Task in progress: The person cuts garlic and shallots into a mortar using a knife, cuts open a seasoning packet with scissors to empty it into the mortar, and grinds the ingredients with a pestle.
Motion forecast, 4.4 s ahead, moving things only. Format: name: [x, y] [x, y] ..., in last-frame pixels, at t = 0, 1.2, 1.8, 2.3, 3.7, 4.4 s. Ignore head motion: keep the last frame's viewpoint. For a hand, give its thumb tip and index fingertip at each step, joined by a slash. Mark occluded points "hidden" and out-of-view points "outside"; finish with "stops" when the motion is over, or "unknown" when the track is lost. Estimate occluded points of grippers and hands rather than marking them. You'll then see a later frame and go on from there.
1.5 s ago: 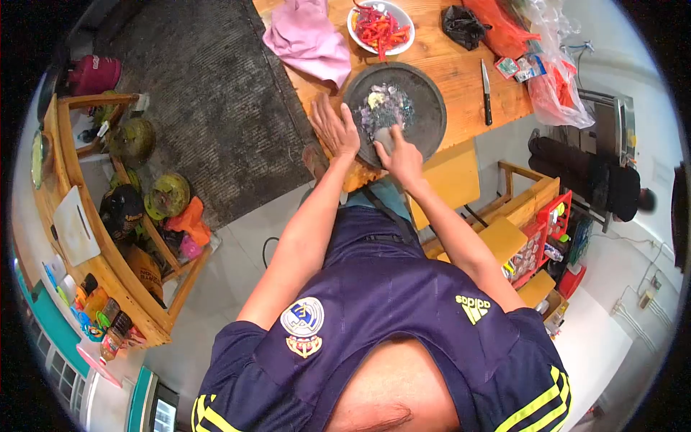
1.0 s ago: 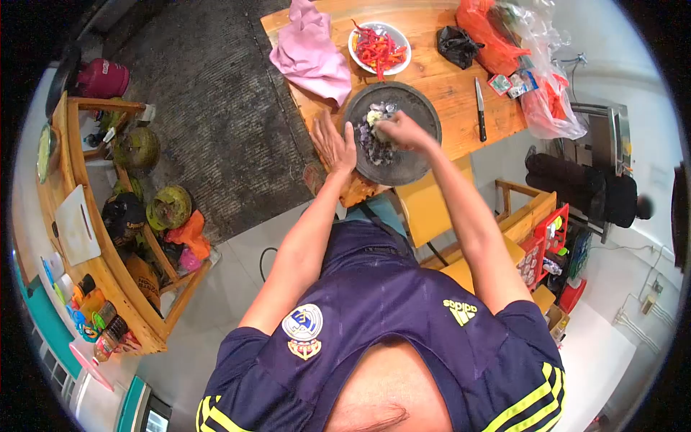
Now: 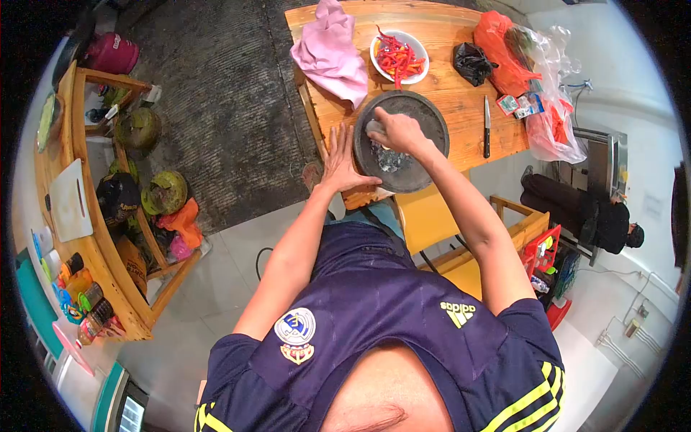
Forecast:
grey stone pestle: [377, 130] [393, 144] [396, 124] [396, 127] [392, 125] [395, 130]
left hand: [378, 184]/[349, 126] [337, 121]/[311, 121] [344, 125]/[311, 120] [345, 125]/[312, 120] [348, 146]/[318, 139] [348, 146]/[319, 140]
right hand: [374, 137]/[379, 117] [389, 151]/[393, 137] [389, 128]/[403, 118] [389, 126]/[400, 116] [384, 129]/[393, 117] [390, 130]/[398, 115]

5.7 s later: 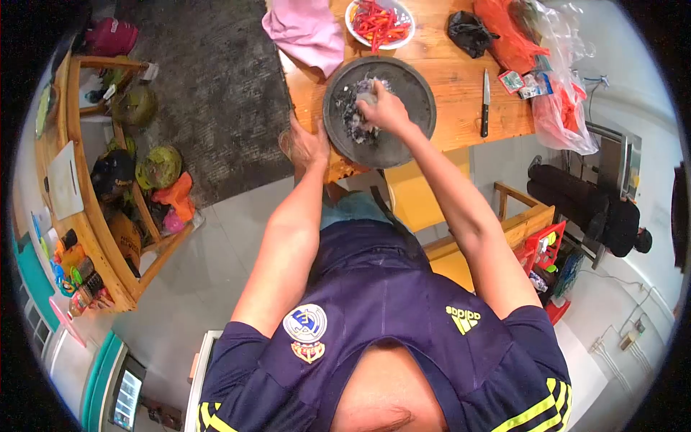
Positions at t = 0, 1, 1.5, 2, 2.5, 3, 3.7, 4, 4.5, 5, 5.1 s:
grey stone pestle: [367, 103] [374, 104] [381, 119] [373, 106] [364, 125] [380, 93] [371, 97] [356, 101] [367, 100] stops
right hand: [356, 100]/[369, 82] [369, 107]/[382, 92] [372, 124]/[386, 112] [365, 110]/[378, 91] [358, 130]/[367, 109] [373, 92]/[384, 86] [364, 103]/[377, 91] [349, 110]/[362, 94] [359, 102]/[373, 83] [355, 107]/[366, 88] [354, 108]/[365, 90]

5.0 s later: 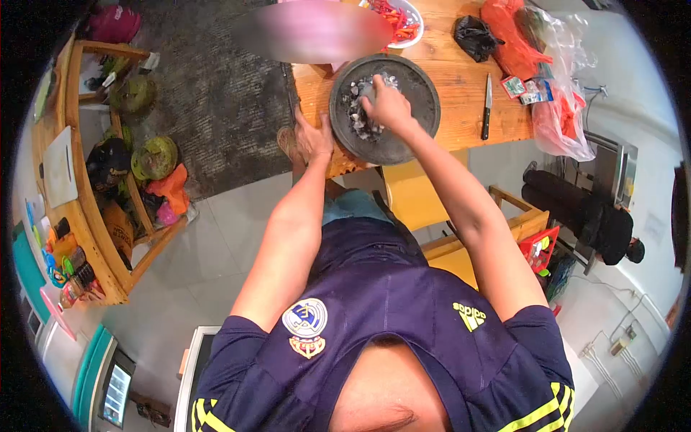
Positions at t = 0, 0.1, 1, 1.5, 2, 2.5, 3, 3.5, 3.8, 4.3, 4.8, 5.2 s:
grey stone pestle: [369, 95] [369, 98] [369, 93] [353, 121] [371, 96] [407, 117] [395, 128] [384, 138] [367, 115] [366, 109] [372, 88] [373, 106]
left hand: [326, 115]/[297, 107] [324, 114]/[295, 105] [326, 113]/[298, 104] [326, 112]/[297, 104] [296, 88]/[279, 94] [297, 80]/[292, 88] [298, 80]/[296, 90] stops
right hand: [362, 103]/[373, 85] [361, 104]/[372, 87] [361, 92]/[376, 79] [344, 126]/[361, 110] [362, 95]/[380, 85] [402, 111]/[416, 116] [392, 120]/[400, 128] [385, 126]/[391, 140] [374, 104]/[372, 116] [380, 99]/[366, 109] [366, 85]/[382, 85] [365, 107]/[374, 97]

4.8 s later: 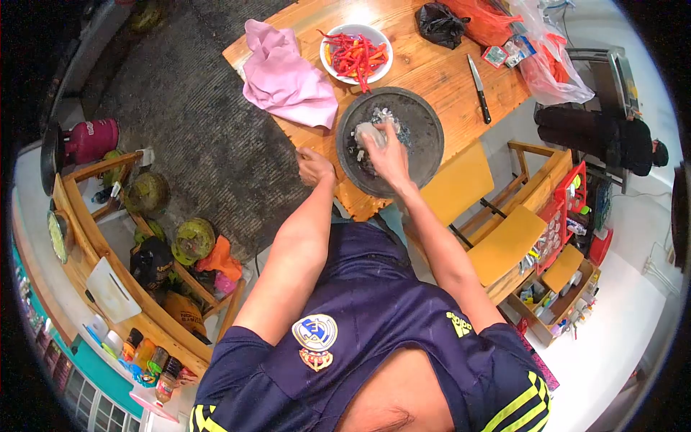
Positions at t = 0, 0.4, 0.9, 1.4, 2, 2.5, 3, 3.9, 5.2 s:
grey stone pestle: [370, 135] [378, 150] [389, 138] [400, 136] [428, 148] [432, 139] [433, 140] [460, 89] [454, 114]
round dark stone mortar: [389, 141] [389, 141] [389, 141] [389, 141] [389, 141] [389, 141] [389, 141] [442, 107] [456, 109]
left hand: [299, 147]/[302, 151] [299, 147]/[303, 152] [298, 145]/[306, 153] [298, 147]/[298, 152] [298, 150]/[279, 157] [312, 152]/[287, 152] [318, 170]/[308, 150] [421, 153]/[400, 142] [414, 161]/[393, 155]
right hand: [364, 136]/[378, 126] [372, 155]/[375, 140] [386, 131]/[393, 124] [399, 137]/[415, 113] [428, 147]/[448, 124] [432, 129]/[431, 139] [430, 129]/[443, 140] [463, 91]/[458, 71] [457, 119]/[447, 100]

